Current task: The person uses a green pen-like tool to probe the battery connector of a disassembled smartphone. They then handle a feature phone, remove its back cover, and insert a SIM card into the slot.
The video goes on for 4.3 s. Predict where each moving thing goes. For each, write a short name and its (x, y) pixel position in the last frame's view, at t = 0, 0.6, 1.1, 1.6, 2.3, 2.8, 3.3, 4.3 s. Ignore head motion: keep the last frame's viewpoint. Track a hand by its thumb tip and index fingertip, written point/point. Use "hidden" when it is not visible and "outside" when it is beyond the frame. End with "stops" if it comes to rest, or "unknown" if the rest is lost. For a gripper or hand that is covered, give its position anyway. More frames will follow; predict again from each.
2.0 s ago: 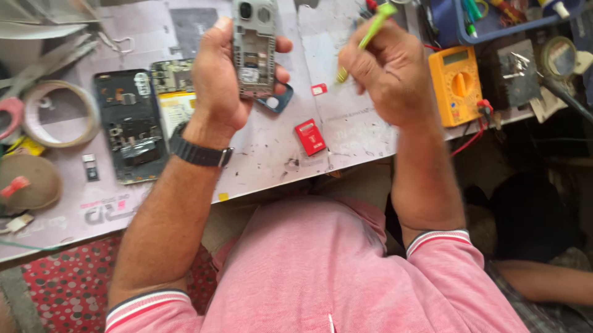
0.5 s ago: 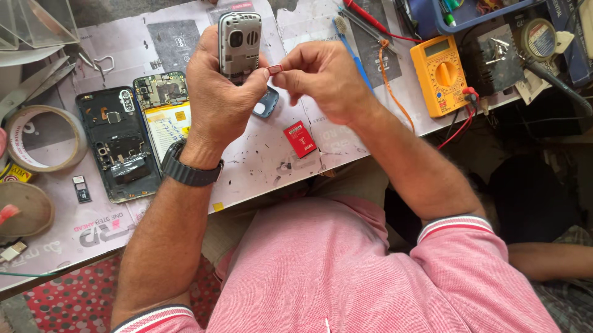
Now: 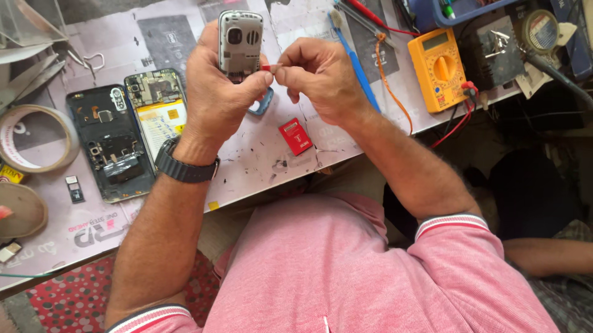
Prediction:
grey feature phone: (241, 50) (247, 59) (240, 54) (226, 56) (253, 71) (268, 68) (265, 65) (251, 78)
small red SIM card: (268, 68) (269, 82) (270, 79) (272, 73) (292, 85) (300, 76) (294, 94) (305, 74)
left hand: (270, 75)/(253, 35) (270, 84)/(259, 51) (266, 78)/(249, 44) (220, 43)/(237, 32) (214, 57)/(230, 36) (244, 68)/(246, 50) (251, 71)/(241, 52) (242, 57)/(260, 53)
right hand: (279, 75)/(281, 75) (279, 86)/(283, 89) (276, 79)/(277, 84) (287, 70)/(285, 77) (310, 81)/(306, 88) (312, 81)/(316, 77) (311, 97)/(315, 94) (308, 74)/(301, 56)

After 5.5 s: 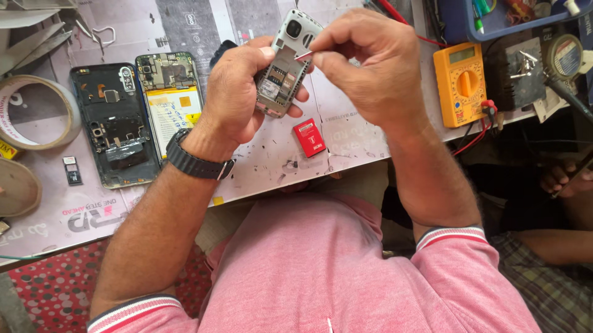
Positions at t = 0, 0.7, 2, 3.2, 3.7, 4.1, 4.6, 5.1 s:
grey feature phone: (288, 64) (297, 61) (295, 83) (287, 69) (277, 65) (273, 63) (278, 67) (273, 40)
small red SIM card: (304, 56) (337, 110) (329, 109) hidden (333, 110) stops
left hand: (264, 49)/(299, 47) (272, 43)/(311, 40) (274, 66)/(313, 74) (268, 65)/(294, 55) (256, 63)/(284, 42) (251, 58)/(280, 37) (254, 58)/(282, 41) (269, 56)/(269, 12)
right hand: (320, 55)/(318, 51) (350, 107)/(345, 102) (339, 106)/(333, 100) (322, 111)/(303, 85) (331, 86)/(332, 78) (331, 84)/(330, 73) (311, 102)/(305, 69) (310, 80)/(308, 54)

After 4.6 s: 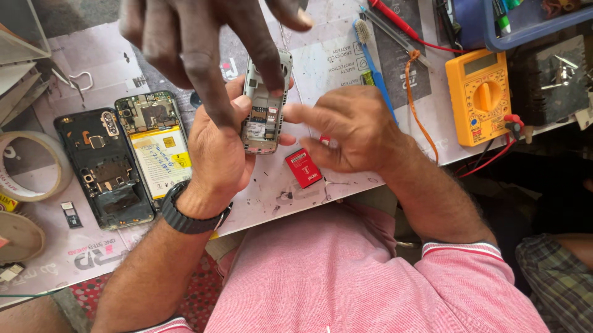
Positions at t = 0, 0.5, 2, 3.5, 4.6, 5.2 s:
grey feature phone: (266, 102) (257, 79) (247, 95) (266, 94) (257, 105) (283, 106)
small red SIM card: (325, 140) (325, 140) (325, 140) (341, 132) (354, 160) (316, 121)
left hand: (241, 95)/(271, 75) (254, 95)/(253, 51) (255, 95)/(218, 62) (235, 68)/(275, 62) (254, 85)/(272, 76) (303, 114)/(303, 87)
right hand: (300, 136)/(289, 106) (298, 115)/(297, 88) (318, 110)/(321, 91) (342, 140)/(340, 121) (355, 167)/(362, 158) (327, 118)/(331, 102)

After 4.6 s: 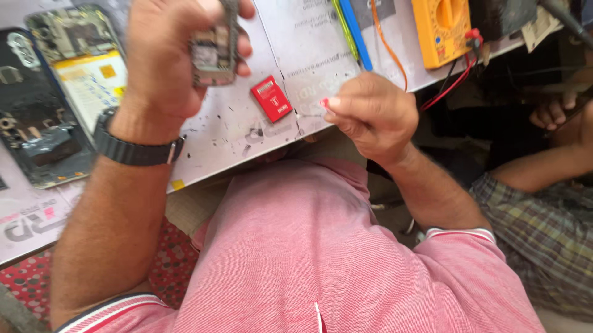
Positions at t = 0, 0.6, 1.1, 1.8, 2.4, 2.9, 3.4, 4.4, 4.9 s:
grey feature phone: (213, 35) (245, 41) (256, 58) (252, 51) (253, 53) (259, 43) (256, 40) (256, 29) (257, 30)
small red SIM card: (326, 103) (284, 55) (261, 49) (269, 57) (249, 46) (260, 39) (260, 38) (260, 30) (261, 31)
left hand: (208, 6)/outside (269, 49)/(267, 20) (221, 8)/(274, 35) (221, 5)/(272, 30) (224, 16)/(270, 32) (237, 35)/(269, 24) (263, 50)/(265, 21) (253, 51)/(263, 9) (252, 53)/(266, 10)
right hand: (326, 117)/(334, 104) (295, 58)/(299, 39) (279, 47)/(274, 35) (282, 67)/(268, 44) (260, 50)/(259, 36) (274, 39)/(274, 30) (271, 31)/(270, 25) (273, 20)/outside (274, 24)/outside

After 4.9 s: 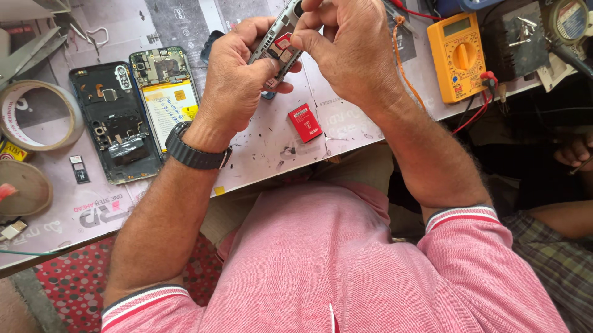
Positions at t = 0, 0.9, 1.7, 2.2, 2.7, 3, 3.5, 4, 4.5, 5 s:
grey feature phone: (281, 42) (279, 40) (276, 40) (284, 36) (281, 34) (282, 36) (283, 36) stops
small red SIM card: (284, 41) (281, 39) (280, 34) (281, 32) (275, 33) (275, 36) (277, 36) (283, 28) stops
left hand: (277, 61)/(289, 26) (279, 58)/(286, 25) (282, 52)/(289, 26) (284, 51)/(289, 23) (275, 54)/(285, 19) (276, 57)/(286, 20) (277, 56)/(288, 21) (282, 52)/(287, 17) stops
right hand: (295, 36)/(309, 7) (292, 31)/(307, 6) (289, 30)/(289, 22) (286, 36)/(308, 3) (279, 33)/(306, 1) (277, 34)/(293, 5) (278, 33)/(292, 9) (284, 25)/outside (279, 31)/(293, 1) (277, 35)/(291, 7)

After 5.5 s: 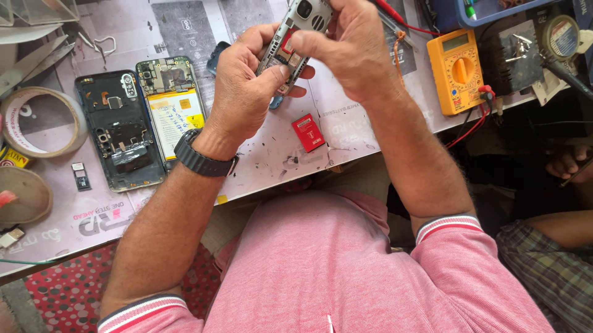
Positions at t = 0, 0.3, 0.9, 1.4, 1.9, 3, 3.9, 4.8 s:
grey feature phone: (296, 43) (293, 42) (293, 38) (291, 40) (288, 38) (285, 38) (275, 45) (271, 44)
small red SIM card: (289, 41) (289, 38) (289, 33) (287, 34) (281, 39) (283, 36) (272, 40) hidden
left hand: (285, 66)/(295, 29) (282, 65)/(291, 26) (282, 65)/(292, 26) (281, 64)/(290, 26) (278, 64)/(288, 25) (278, 62)/(284, 27) (267, 46)/(275, 31) (265, 47)/(271, 31)
right hand: (294, 39)/(300, 14) (285, 42)/(295, 13) (289, 40)/outside (284, 46)/(294, 4) (283, 34)/(290, 5) (280, 52)/outside (284, 39)/outside (286, 44)/outside

